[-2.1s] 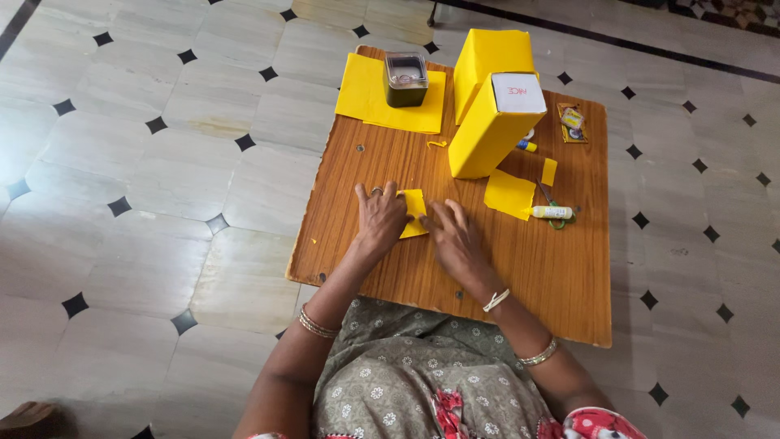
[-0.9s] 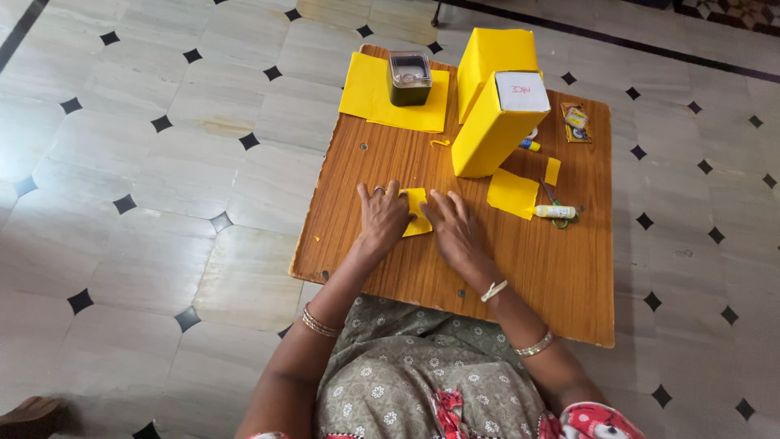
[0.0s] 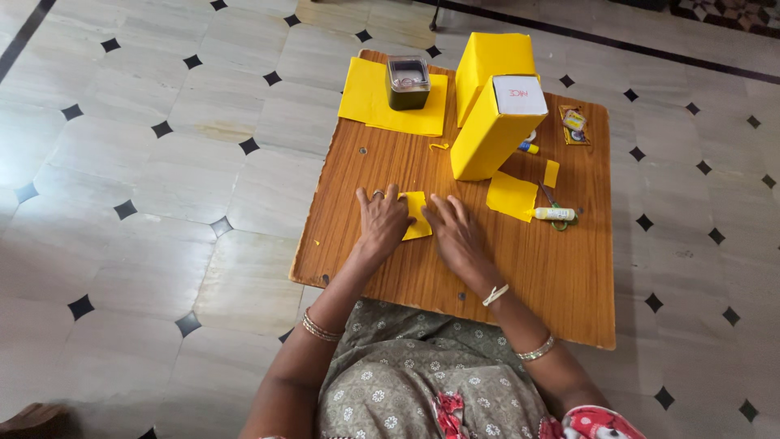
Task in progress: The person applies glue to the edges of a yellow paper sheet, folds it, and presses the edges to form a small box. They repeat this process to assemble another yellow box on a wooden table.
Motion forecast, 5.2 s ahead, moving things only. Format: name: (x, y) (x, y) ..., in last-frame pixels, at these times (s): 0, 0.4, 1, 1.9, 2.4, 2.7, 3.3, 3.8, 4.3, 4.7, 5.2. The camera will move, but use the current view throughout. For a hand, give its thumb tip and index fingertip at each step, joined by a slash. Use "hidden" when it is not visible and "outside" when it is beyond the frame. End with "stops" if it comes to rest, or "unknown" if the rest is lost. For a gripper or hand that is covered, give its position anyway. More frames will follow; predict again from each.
right hand: (455, 236)/(424, 207) (457, 245)/(430, 227) (438, 218)/(412, 188) (437, 218)/(416, 194) (435, 217)/(416, 190) (437, 219)/(419, 196) (434, 220)/(419, 191) (434, 220)/(422, 192) (436, 225)/(422, 201) (443, 232)/(421, 202) (429, 240)/(425, 218)

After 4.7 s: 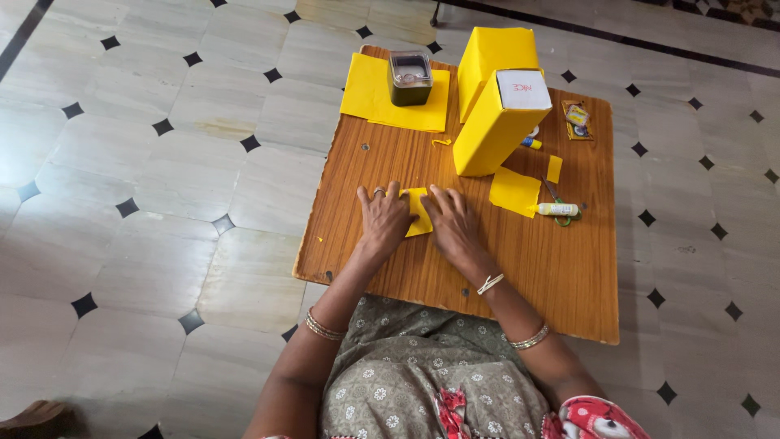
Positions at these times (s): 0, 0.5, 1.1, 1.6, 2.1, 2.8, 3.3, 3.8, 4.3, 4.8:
white glue bottle with yellow nozzle: (556, 209) (556, 209) (556, 209) (556, 209) (564, 204) (534, 225) (463, 216) (459, 202) (452, 194) (448, 187)
right hand: (446, 227)/(424, 197) (432, 235)/(428, 214) (438, 259)/(438, 238) (510, 232)/(511, 228) (579, 215)/(590, 199) (535, 234)/(538, 221) (467, 224)/(468, 213) (455, 205)/(463, 197) (445, 196)/(454, 188) (443, 192)/(452, 184)

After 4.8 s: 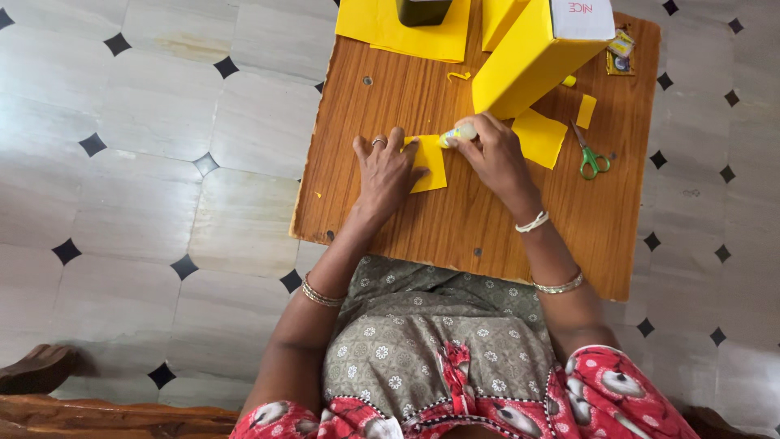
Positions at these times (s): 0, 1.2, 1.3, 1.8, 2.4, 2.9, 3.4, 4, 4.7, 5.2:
white glue bottle with yellow nozzle: (458, 135) (518, 159) stops
right hand: (451, 140)/(463, 129) (465, 161)/(440, 141) (464, 164)/(439, 145) (463, 164)/(434, 142) (462, 164)/(436, 141) (461, 168)/(435, 146) (469, 189)/(438, 159) (459, 182)/(441, 149) (432, 196)/(443, 163) (438, 206)/(447, 176)

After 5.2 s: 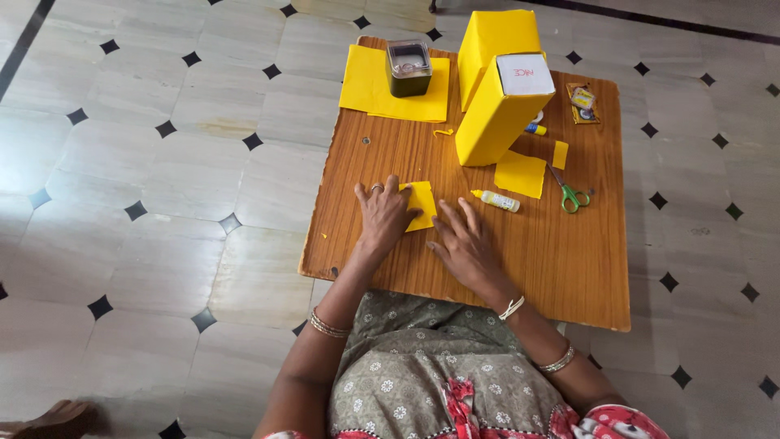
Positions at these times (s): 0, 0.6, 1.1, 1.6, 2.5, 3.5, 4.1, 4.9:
white glue bottle with yellow nozzle: (498, 200) (498, 200) (498, 200) (498, 200) (488, 201) (471, 209) (462, 211) (464, 208)
right hand: (430, 246)/(436, 220) (434, 249)/(440, 223) (430, 248)/(437, 221) (498, 224)/(502, 221) (488, 213)/(500, 196) (472, 216)/(475, 206) (470, 216)/(469, 204) (470, 210)/(469, 198)

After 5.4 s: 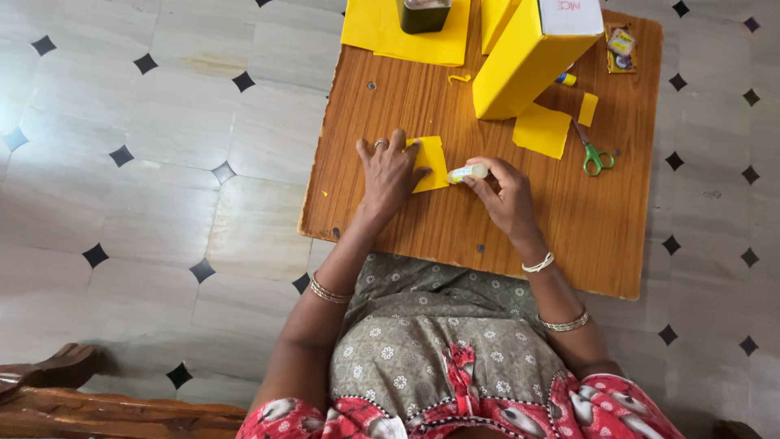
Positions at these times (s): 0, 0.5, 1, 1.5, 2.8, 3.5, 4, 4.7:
white glue bottle with yellow nozzle: (468, 173) (468, 171) (464, 172) (530, 162) stops
left hand: (426, 173)/(417, 145) (428, 174)/(418, 146) (428, 175)/(419, 148) (430, 174)/(422, 147) (428, 176)/(420, 149) (427, 177)/(420, 152) (428, 176)/(420, 150) (424, 185)/(414, 161)
right hand: (464, 176)/(470, 163) (464, 176)/(470, 162) (460, 176)/(466, 161) (546, 160)/(551, 144) (436, 216)/(439, 189) (437, 216)/(441, 193) (441, 211)/(445, 187) (446, 212)/(447, 189)

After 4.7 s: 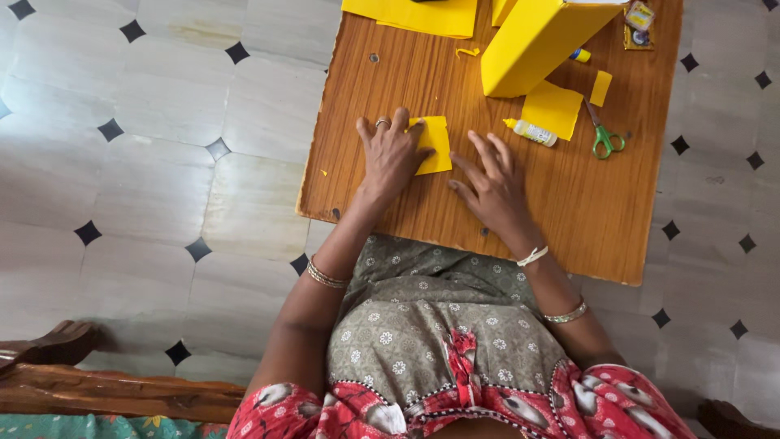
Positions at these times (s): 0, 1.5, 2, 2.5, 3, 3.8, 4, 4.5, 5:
white glue bottle with yellow nozzle: (533, 132) (473, 168) (470, 167) (473, 171) (529, 142) stops
left hand: (430, 153)/(421, 127) (429, 157)/(420, 130) (430, 158)/(421, 131) (430, 158)/(420, 132) (429, 158)/(420, 132) (429, 158)/(420, 132) (428, 158)/(420, 131) (407, 145)/(417, 126) (404, 146)/(418, 125)
right hand: (451, 184)/(454, 159) (465, 177)/(468, 163) (460, 175)/(466, 162) (464, 178)/(468, 164) (525, 153)/(542, 120) (480, 179)/(449, 159) (478, 165)/(452, 150) (440, 196)/(417, 183) (460, 190)/(429, 174)

